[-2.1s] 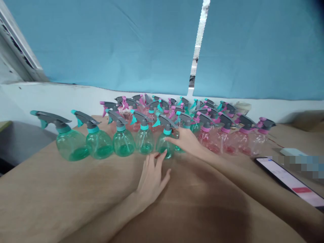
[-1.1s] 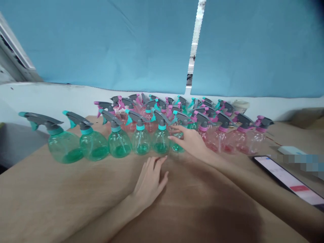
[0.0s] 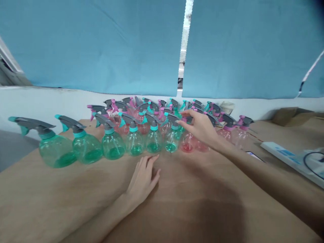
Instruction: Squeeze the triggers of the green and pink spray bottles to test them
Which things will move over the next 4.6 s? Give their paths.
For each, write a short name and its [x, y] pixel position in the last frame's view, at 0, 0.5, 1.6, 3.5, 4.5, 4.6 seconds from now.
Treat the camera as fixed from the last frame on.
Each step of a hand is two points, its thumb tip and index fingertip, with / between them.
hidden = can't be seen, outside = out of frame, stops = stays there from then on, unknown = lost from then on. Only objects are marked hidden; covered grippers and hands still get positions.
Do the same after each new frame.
green spray bottle: [173, 137] [174, 138] [246, 180] [222, 160] stops
left hand: [157, 170]/[160, 157] [160, 169]/[162, 158] [259, 204]/[238, 165] [203, 183]/[199, 168] stops
right hand: [180, 122]/[180, 116] [170, 121]/[174, 120] [255, 173]/[243, 147] [220, 144]/[217, 140] unknown

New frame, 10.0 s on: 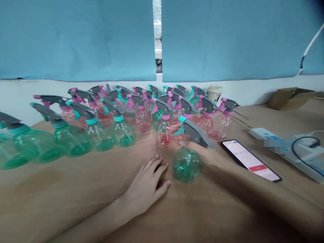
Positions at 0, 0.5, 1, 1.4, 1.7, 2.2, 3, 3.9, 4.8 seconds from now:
right hand: [183, 142]/[177, 133] [183, 143]/[176, 131] [183, 144]/[175, 133] [182, 142]/[174, 130] [182, 143]/[175, 131] [182, 140]/[178, 139] [182, 140]/[176, 130] unknown

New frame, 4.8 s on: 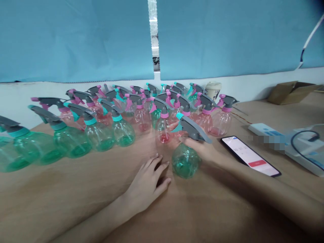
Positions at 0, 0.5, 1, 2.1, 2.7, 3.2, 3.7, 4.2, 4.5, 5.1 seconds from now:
green spray bottle: [187, 154] [186, 154] [188, 154] hidden [148, 160] [142, 155] [144, 137] [143, 129] [142, 129] [144, 126]
right hand: [184, 141]/[180, 135] [184, 141]/[188, 142] [185, 140]/[184, 136] unknown

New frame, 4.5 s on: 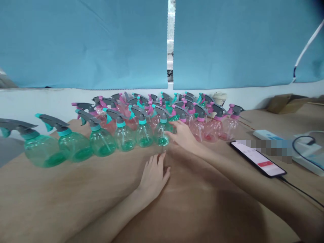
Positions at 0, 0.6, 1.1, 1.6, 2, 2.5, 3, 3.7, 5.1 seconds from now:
pink spray bottle: [182, 123] [182, 130] [189, 143] [212, 166] [218, 166] [216, 155] [214, 154] [211, 154] [210, 154]
left hand: [167, 168]/[166, 154] [165, 164]/[166, 153] [178, 167]/[170, 147] [215, 185]/[204, 154] [219, 187]/[209, 157] [193, 174]/[190, 151] [189, 166]/[189, 153] [188, 168]/[187, 153] [189, 168]/[187, 158]
right hand: [167, 131]/[169, 123] [177, 131]/[186, 119] [186, 146]/[193, 136] [221, 171]/[210, 143] [216, 151]/[216, 141] [212, 143]/[210, 136] [209, 144]/[209, 137] [204, 142]/[201, 132] [206, 146]/[205, 142]

